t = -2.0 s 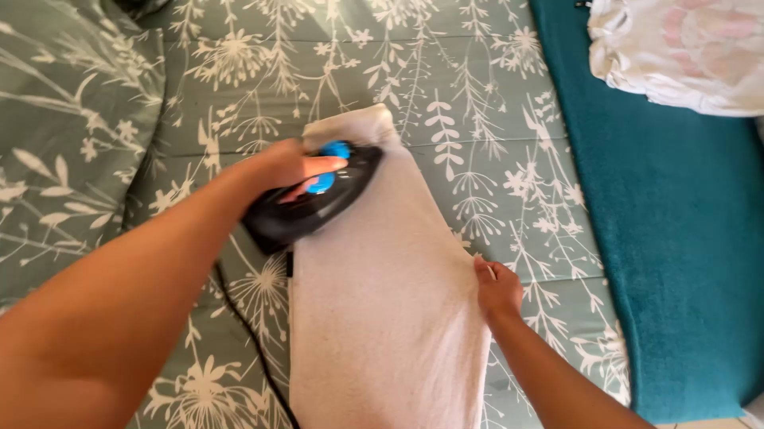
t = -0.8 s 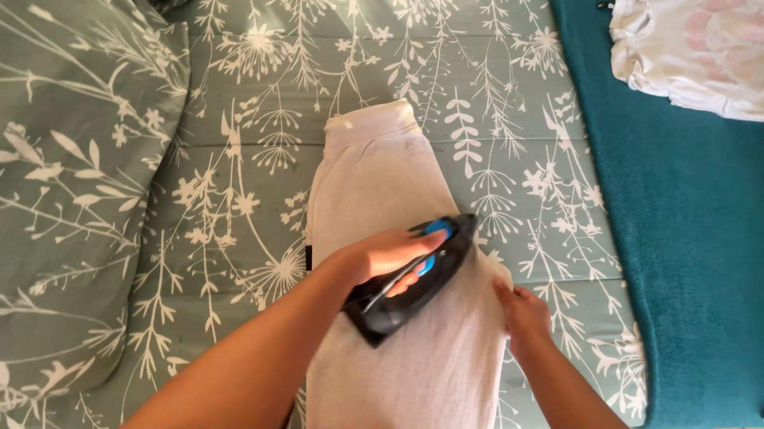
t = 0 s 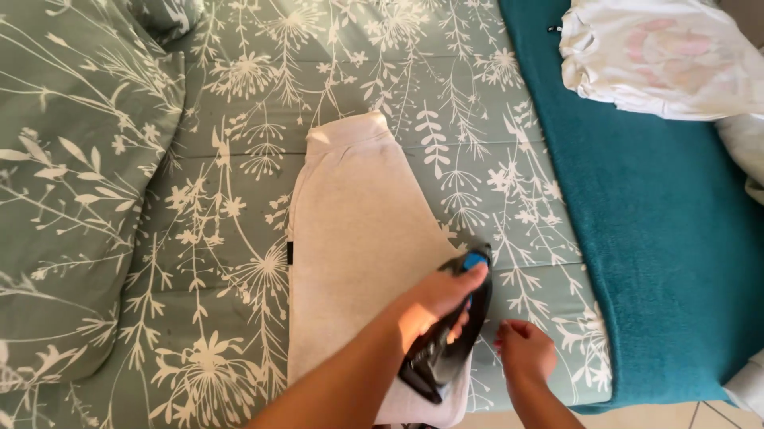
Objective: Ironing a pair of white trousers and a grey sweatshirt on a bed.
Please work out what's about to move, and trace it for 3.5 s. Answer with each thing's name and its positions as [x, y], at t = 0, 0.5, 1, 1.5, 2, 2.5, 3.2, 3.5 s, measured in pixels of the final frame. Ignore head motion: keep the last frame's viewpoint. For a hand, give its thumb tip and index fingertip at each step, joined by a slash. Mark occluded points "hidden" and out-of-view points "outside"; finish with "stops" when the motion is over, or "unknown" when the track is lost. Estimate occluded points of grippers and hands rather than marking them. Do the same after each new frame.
black iron with blue buttons: [449, 324] [470, 339] [327, 334] [317, 337] [350, 293] [421, 375] [215, 245] [185, 264]
white trousers: [370, 256] [370, 256] [370, 256] [370, 256] [370, 256] [370, 256] [356, 270] [349, 273]
left hand: [484, 267]/[468, 304] [509, 298]/[492, 328] [326, 283]/[327, 316] [305, 288]/[314, 322] [361, 241]/[351, 276] [476, 364]/[451, 388] [222, 279]/[220, 276] [190, 336]/[182, 310]
right hand: [503, 324]/[502, 325] [541, 325]/[540, 325] [453, 310]/[455, 328] [444, 329]/[442, 328] [461, 360]/[459, 352] [531, 327]/[530, 323] [468, 320]/[465, 326] [440, 339]/[441, 345]

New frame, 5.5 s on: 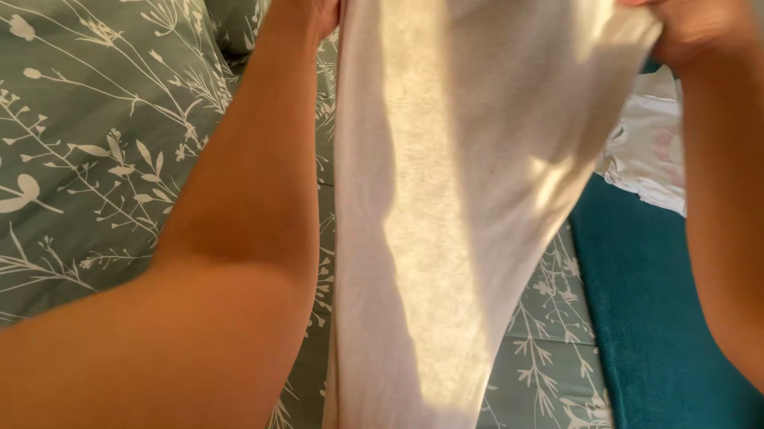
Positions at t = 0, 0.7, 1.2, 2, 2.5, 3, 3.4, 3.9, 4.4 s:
black iron with blue buttons: hidden [207, 334] [207, 334] [239, 273] [365, 302] [409, 286] [454, 254] [402, 409] [356, 328]
white trousers: [460, 179] [424, 271] [414, 306] [405, 302] stops
left hand: [383, 49]/[368, 51] [374, 360]/[352, 357] [332, 396]/[323, 407] [243, 328]/[209, 321] [377, 265]/[347, 244] [436, 252]/[437, 237] [483, 214]/[478, 201] [417, 392]/[413, 356] [374, 294]/[354, 269]
right hand: outside [457, 373]/[456, 370] [454, 421]/[454, 421] [461, 288]/[467, 295] [464, 261]/[466, 265] [472, 289]/[469, 288] [447, 334]/[451, 334] [450, 425]/[453, 422] outside

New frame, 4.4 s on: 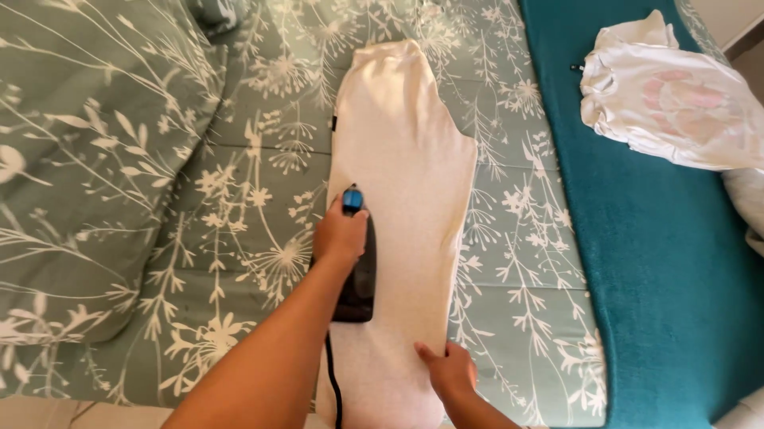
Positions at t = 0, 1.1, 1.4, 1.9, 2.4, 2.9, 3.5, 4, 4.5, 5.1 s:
black iron with blue buttons: [352, 256] [425, 387] [400, 389] [335, 299] [405, 384] [279, 367] [216, 265] [210, 271] stops
white trousers: [403, 232] [403, 232] [403, 232] [403, 232] [403, 232] [403, 232] [385, 211] [370, 214] [382, 196] [374, 209]
left hand: [365, 212]/[343, 194] [462, 366]/[461, 332] [446, 397]/[452, 347] [352, 250]/[343, 268] [443, 366]/[424, 378] [301, 325]/[284, 333] [229, 317]/[216, 302] [282, 265]/[303, 261] [366, 287]/[342, 287] [271, 319]/[239, 332]
right hand: [416, 342]/[434, 349] [498, 399]/[495, 390] [519, 379]/[521, 371] [431, 376]/[433, 382] [499, 373]/[498, 373] [427, 384]/[428, 385] [436, 224]/[401, 228] [427, 215]/[399, 218] [425, 254]/[426, 258] [418, 262]/[415, 266]

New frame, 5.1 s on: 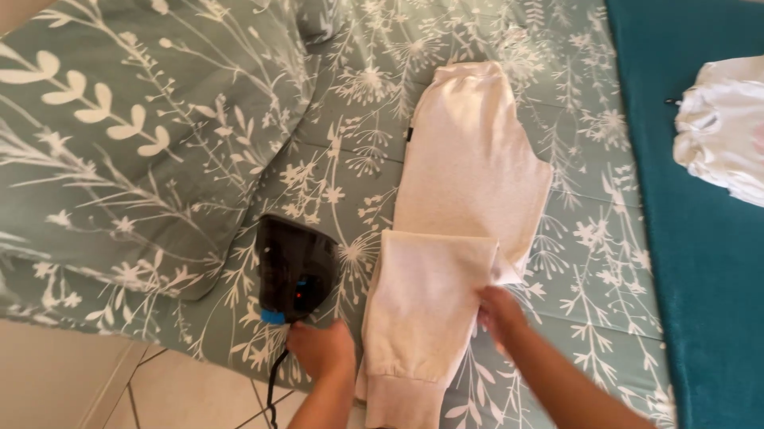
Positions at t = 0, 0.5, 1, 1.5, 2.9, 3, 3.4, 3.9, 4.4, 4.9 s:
black iron with blue buttons: [296, 269] [339, 256] [451, 321] [390, 329] [266, 274] [259, 289] [265, 321] stops
white trousers: [456, 232] [460, 229] [491, 245] [491, 245] [437, 236] [435, 250] outside hidden hidden hidden
left hand: [333, 320]/[301, 326] [352, 255]/[340, 253] [494, 326]/[470, 304] [425, 327]/[397, 305] [268, 318]/[262, 307] [266, 329]/[261, 314] [319, 337]/[317, 356] outside outside outside
right hand: [479, 289]/[474, 292] [475, 239]/[472, 235] [566, 320]/[561, 315] [495, 375]/[493, 366] [435, 299]/[428, 299] [437, 307]/[430, 305] [470, 397]/[468, 376] outside outside [391, 345]/[382, 326]

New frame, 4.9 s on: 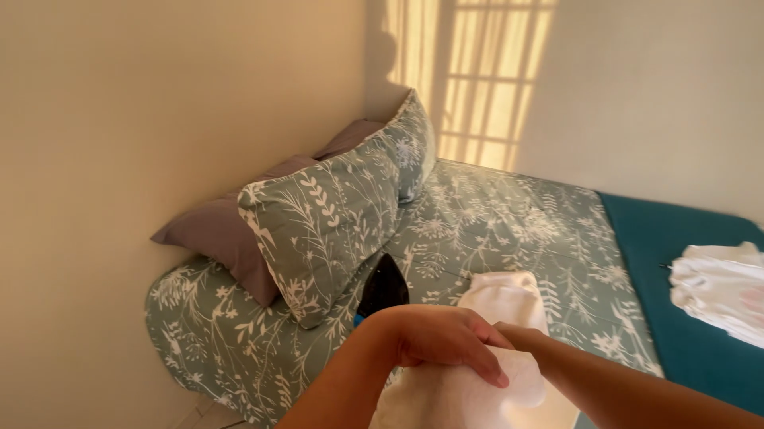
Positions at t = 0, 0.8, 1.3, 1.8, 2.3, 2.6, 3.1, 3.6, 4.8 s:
black iron with blue buttons: [382, 288] [382, 288] [382, 288] [382, 288] [382, 288] [382, 288] [382, 288] [382, 288] [412, 292]
white trousers: [477, 387] [531, 199] [487, 326] [493, 357] [537, 404] [533, 391] [552, 314] [580, 162] [481, 387]
left hand: [493, 380]/[508, 371] [540, 244]/[542, 215] [539, 389]/[510, 365] [463, 330]/[473, 335] [485, 326]/[502, 342] [473, 310]/[485, 334] [522, 190]/[510, 204] [536, 81]/[528, 94] [394, 330]/[382, 319]
right hand: [467, 311]/[460, 306] [632, 158]/[632, 140] [530, 402]/[514, 404] [580, 392]/[553, 392] [639, 412]/[590, 417] [639, 397]/[585, 407] [645, 247]/[631, 249] [678, 109]/[668, 110] [555, 420]/[556, 428]

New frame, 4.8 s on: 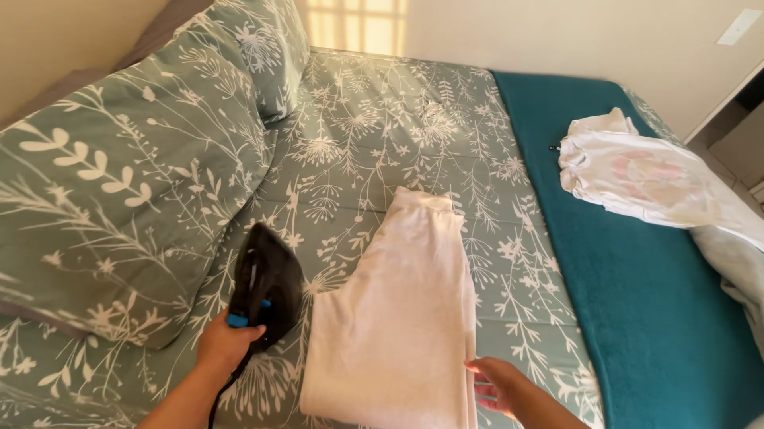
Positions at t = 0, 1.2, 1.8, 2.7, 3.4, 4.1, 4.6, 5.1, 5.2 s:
black iron with blue buttons: [266, 286] [402, 189] [419, 234] [346, 285] [395, 316] [331, 284] [217, 253] [211, 294] [222, 297]
white trousers: [396, 316] [396, 316] [396, 316] [396, 316] [396, 316] [416, 320] [414, 262] [444, 118] [440, 143]
left hand: [263, 328]/[247, 314] [425, 226]/[416, 244] [456, 245]/[445, 270] [344, 315]/[327, 328] [403, 372]/[377, 364] [337, 289]/[329, 315] [259, 294]/[258, 286] [261, 317]/[251, 310] [267, 318]/[250, 312]
right hand: [467, 363]/[469, 366] [463, 298]/[470, 302] [463, 354]/[470, 359] [472, 368]/[473, 388] [528, 400]/[525, 409] [441, 380]/[443, 377] [455, 250]/[438, 247] outside outside

